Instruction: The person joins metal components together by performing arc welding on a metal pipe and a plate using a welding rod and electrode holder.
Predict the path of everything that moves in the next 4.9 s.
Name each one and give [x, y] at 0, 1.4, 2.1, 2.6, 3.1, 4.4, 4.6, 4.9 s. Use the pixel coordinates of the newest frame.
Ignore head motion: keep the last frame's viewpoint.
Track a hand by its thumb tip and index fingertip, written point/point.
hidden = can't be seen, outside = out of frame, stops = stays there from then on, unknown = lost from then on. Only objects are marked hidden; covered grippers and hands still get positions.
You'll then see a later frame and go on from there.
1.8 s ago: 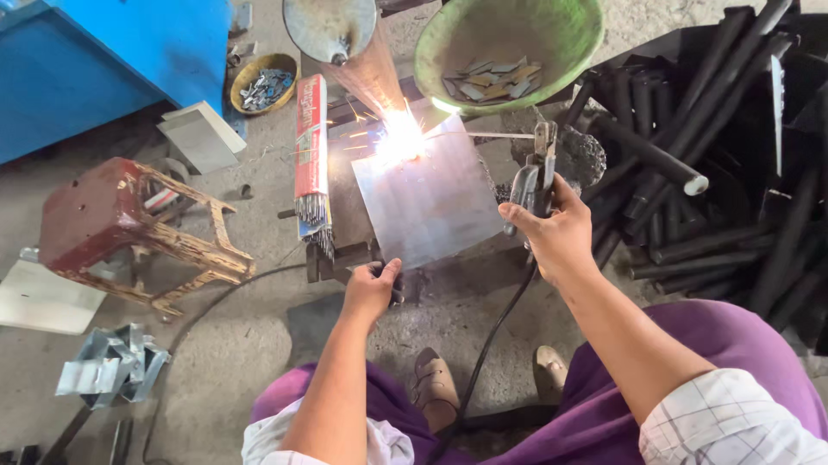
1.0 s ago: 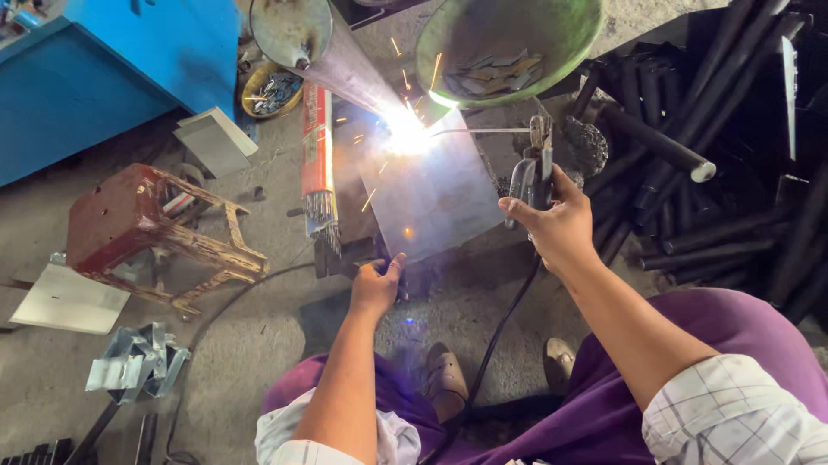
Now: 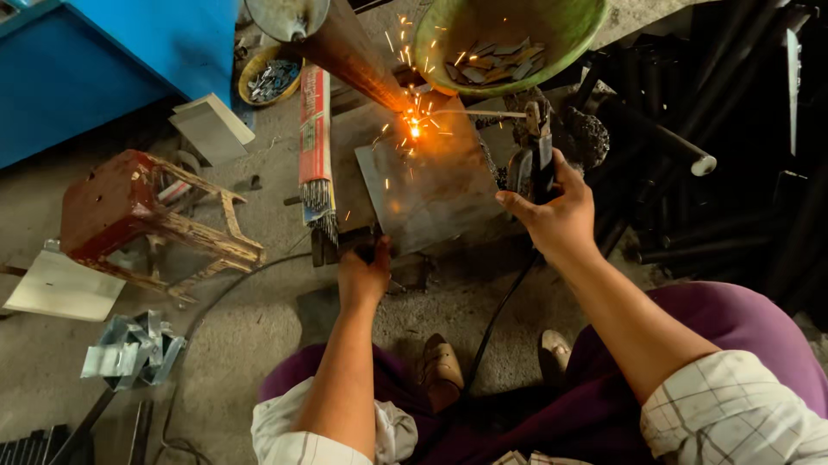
electrode holder with welding rod: [537, 155] [526, 159] [522, 161] [522, 159] [528, 155] [526, 158] stops
right hand: [501, 196]/[538, 154] [495, 204]/[522, 157] [493, 208]/[514, 164] [493, 208]/[512, 168] [491, 203]/[532, 152] stops

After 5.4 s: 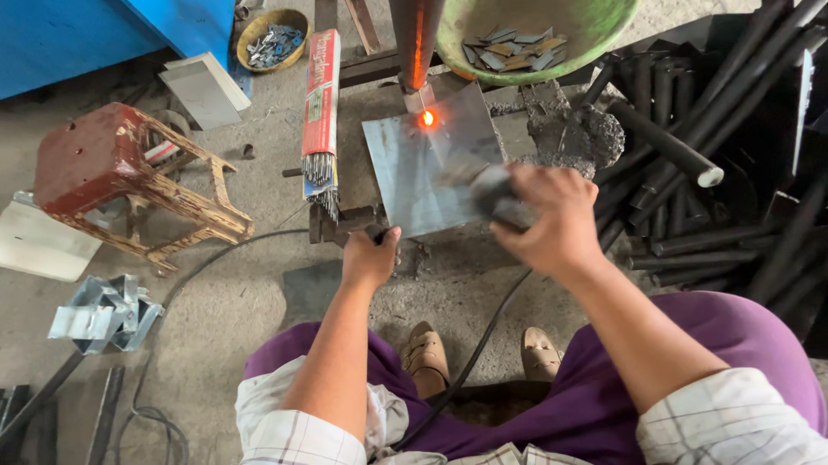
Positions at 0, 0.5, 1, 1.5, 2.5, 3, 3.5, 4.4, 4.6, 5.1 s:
electrode holder with welding rod: [494, 191] [567, 176] [496, 202] [493, 198] [662, 138] [745, 120] [698, 113] [530, 159] stops
dark metal pipe with attached square plate: [415, 32] [415, 32] [415, 32] [415, 32] [415, 32] outside [305, 91] [290, 193] stops
left hand: [396, 230]/[391, 246] [401, 235]/[395, 249] [412, 244]/[397, 249] [415, 243]/[403, 241] [412, 114]/[357, 13] outside [192, 1]/[163, 8] [207, 213]/[186, 208] stops
right hand: [502, 229]/[514, 169] [535, 185]/[546, 184] [510, 240]/[507, 183] [506, 233]/[503, 183] [667, 125]/[645, 143] [744, 104]/[699, 132] [615, 188]/[668, 139] [504, 227]/[545, 187] [500, 224]/[545, 171] [500, 221]/[552, 162]

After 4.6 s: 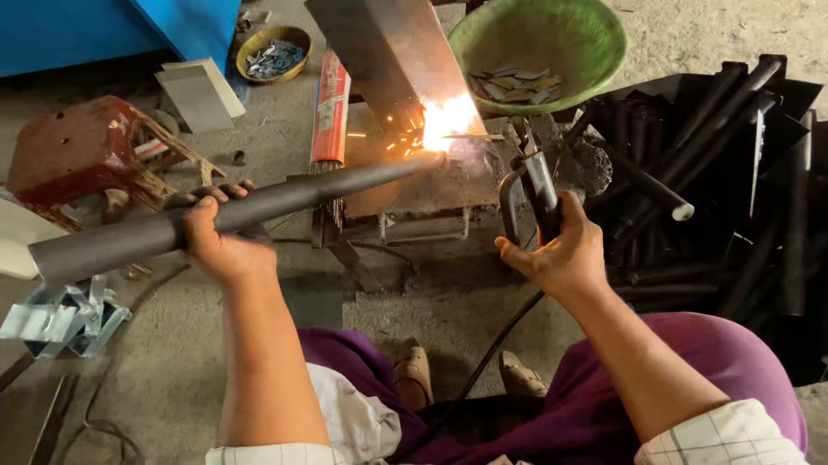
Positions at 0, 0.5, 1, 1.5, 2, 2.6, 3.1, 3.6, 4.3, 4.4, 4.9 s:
left hand: [210, 204]/[188, 199] [212, 203]/[192, 198] [214, 203]/[195, 197] [217, 205]/[197, 197] [217, 204]/[197, 196] [217, 202]/[202, 199] [218, 203]/[199, 196] [217, 204]/[198, 198] [220, 207]/[203, 202] stops

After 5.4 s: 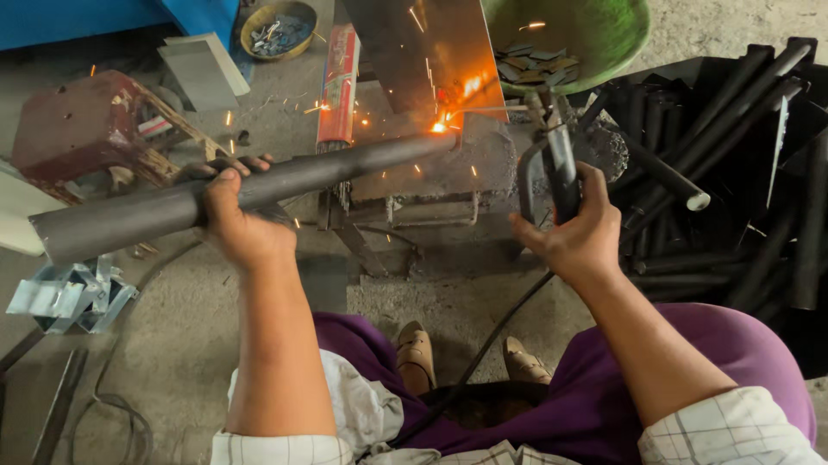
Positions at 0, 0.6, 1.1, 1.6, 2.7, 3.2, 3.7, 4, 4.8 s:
electrode holder with welding rod: [555, 152] [541, 157] [544, 157] [540, 158] [533, 177] [531, 182] [530, 192] [529, 193] [530, 201]
dark metal pipe with attached square plate: [308, 173] [315, 168] [320, 164] [321, 159] [333, 124] [351, 102] [370, 93] [376, 86] [343, 104]
left hand: [233, 176]/[213, 168] [251, 160]/[227, 152] [254, 152]/[229, 148] [256, 140]/[232, 134] [270, 78]/[253, 75] [283, 34]/[256, 34] [314, 12]/[298, 15] outside [296, 61]/[249, 54]
right hand: [516, 217]/[569, 171] [508, 222]/[558, 171] [511, 219]/[559, 172] [509, 221]/[552, 176] [508, 233]/[546, 201] [507, 237]/[543, 207] [501, 246]/[537, 217] [500, 245]/[536, 219] [505, 245]/[539, 203]

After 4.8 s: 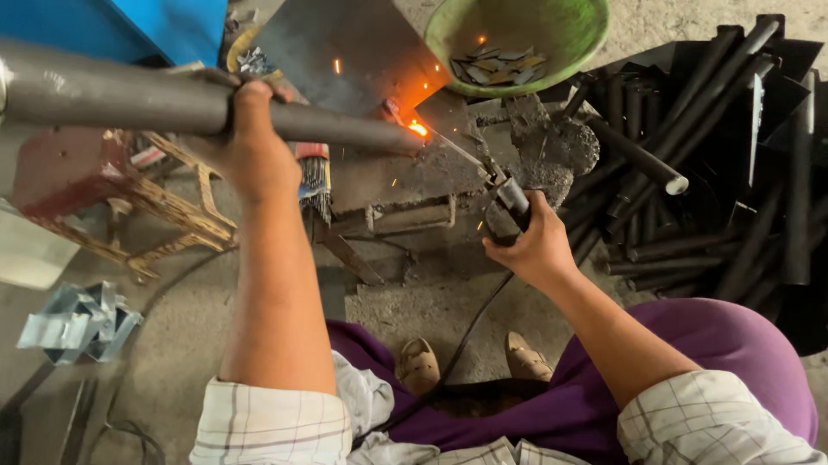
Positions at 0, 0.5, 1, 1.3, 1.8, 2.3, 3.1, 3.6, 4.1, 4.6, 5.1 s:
electrode holder with welding rod: [508, 199] [507, 199] [509, 202] [508, 199] [509, 199] [502, 214] [508, 213] [505, 216] [502, 223] stops
dark metal pipe with attached square plate: [308, 124] [299, 139] [300, 143] [302, 145] [303, 144] [300, 144] [297, 131] [301, 110] [319, 93] stops
left hand: [257, 89]/[214, 87] [239, 109]/[210, 106] [242, 124]/[214, 123] [240, 126]/[208, 120] [239, 131]/[212, 126] [237, 123]/[211, 120] [235, 99]/[199, 98] [236, 64]/[202, 53] [247, 26]/[219, 23] [248, 16]/[229, 10] [251, 17]/[228, 9]
right hand: [487, 244]/[518, 200] [487, 242]/[520, 201] [489, 244]/[520, 203] [489, 240]/[518, 199] [492, 238]/[522, 196] [496, 246]/[521, 204] [496, 249]/[522, 204] [500, 250]/[521, 206] [502, 254]/[518, 214] stops

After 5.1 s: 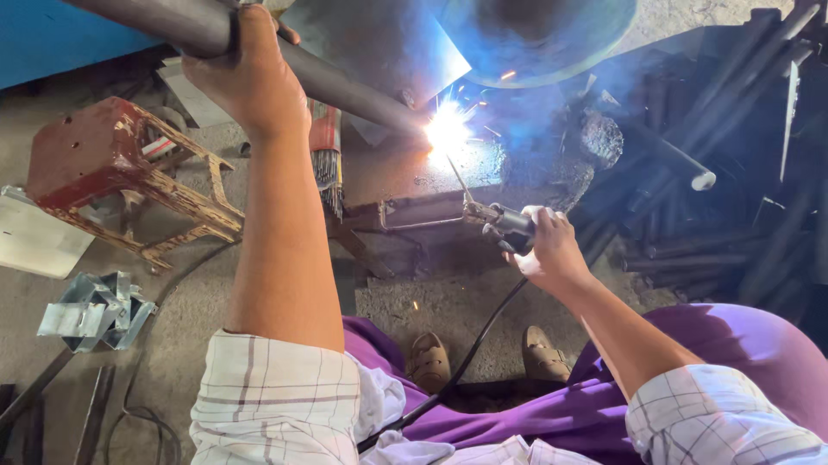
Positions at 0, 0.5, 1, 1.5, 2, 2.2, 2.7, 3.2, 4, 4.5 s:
electrode holder with welding rod: [508, 223] [513, 220] [590, 121] [579, 118] [548, 132] [548, 130] [537, 130] [532, 128] [528, 132] [544, 128]
dark metal pipe with attached square plate: [327, 85] [334, 88] [339, 128] [418, 211] [456, 222] [447, 222] [462, 213] stops
left hand: [252, 4]/outside [258, 6]/[238, 3] [311, 100]/[276, 91] [459, 331]/[454, 294] [502, 379]/[515, 350] [497, 379]/[510, 341] [515, 382]/[551, 363] [506, 380]/[551, 361] [508, 379]/[543, 362] [514, 383]/[564, 360]
right hand: [507, 254]/[526, 214] [503, 247]/[529, 205] [538, 190]/[603, 114] [542, 203]/[612, 109] [541, 211]/[579, 119] [541, 209]/[580, 119] [542, 208]/[566, 120] [535, 200]/[561, 122] [533, 200]/[558, 128] [544, 194]/[574, 119]

